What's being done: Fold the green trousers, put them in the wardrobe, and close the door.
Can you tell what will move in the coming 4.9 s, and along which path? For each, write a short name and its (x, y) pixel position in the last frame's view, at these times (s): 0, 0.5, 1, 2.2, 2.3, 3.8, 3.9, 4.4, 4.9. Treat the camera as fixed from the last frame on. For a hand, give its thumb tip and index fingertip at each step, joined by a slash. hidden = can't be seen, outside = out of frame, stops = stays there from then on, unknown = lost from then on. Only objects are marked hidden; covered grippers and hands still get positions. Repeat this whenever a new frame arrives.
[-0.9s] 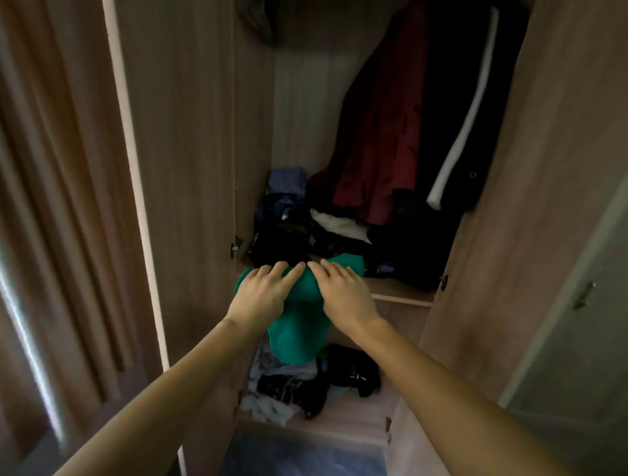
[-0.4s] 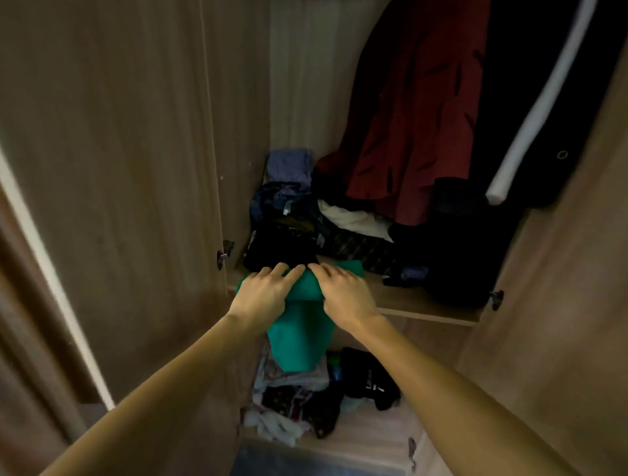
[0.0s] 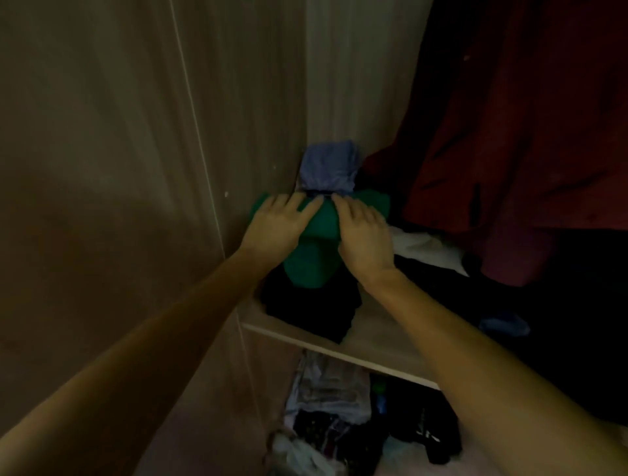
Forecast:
folded green trousers: (316, 238) (314, 277) (311, 269) (299, 287) stops
wooden wardrobe door: (108, 240) (108, 240) (108, 240) (108, 240) (108, 240) (32, 322) (33, 320) outside outside
left hand: (280, 237)/(311, 203) (301, 315)/(304, 279) (298, 302)/(299, 269) (302, 291)/(293, 269) (296, 310)/(290, 280) outside outside outside outside
right hand: (350, 244)/(339, 202) (313, 303)/(319, 278) (300, 303)/(306, 273) (315, 283)/(326, 265) (311, 296)/(323, 277) outside outside outside outside

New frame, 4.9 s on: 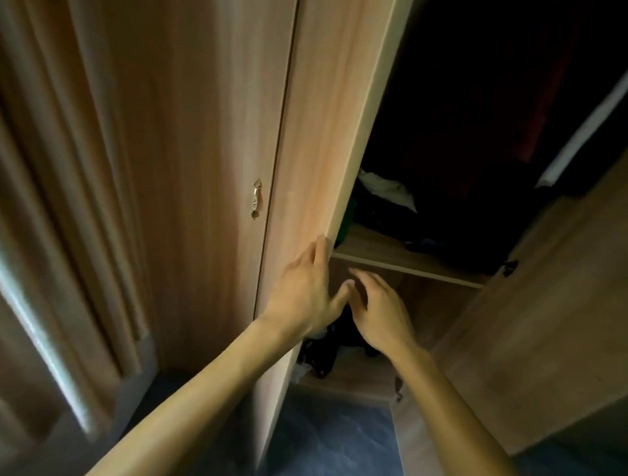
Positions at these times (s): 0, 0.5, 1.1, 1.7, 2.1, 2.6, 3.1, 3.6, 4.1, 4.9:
wooden wardrobe door: (304, 206) (388, 191) (389, 170) (375, 148) (441, 258) stops
wooden wardrobe door: (545, 339) (545, 339) (545, 339) (545, 339) (545, 339) (545, 339) outside outside (572, 222) (499, 188)
left hand: (355, 276)/(333, 233) (432, 255)/(418, 219) (425, 236)/(424, 200) (417, 216)/(419, 183) (463, 219)/(447, 210) (606, 302)/(584, 285) outside outside/(616, 278) (490, 248)/(460, 236) (413, 217)/(406, 210)
right hand: (346, 282)/(347, 266) (435, 256)/(433, 241) (443, 223)/(440, 212) (447, 202)/(447, 195) (471, 236)/(473, 229) (584, 326)/(578, 319) outside (626, 326)/(618, 306) (469, 258)/(487, 230) (413, 210)/(434, 192)

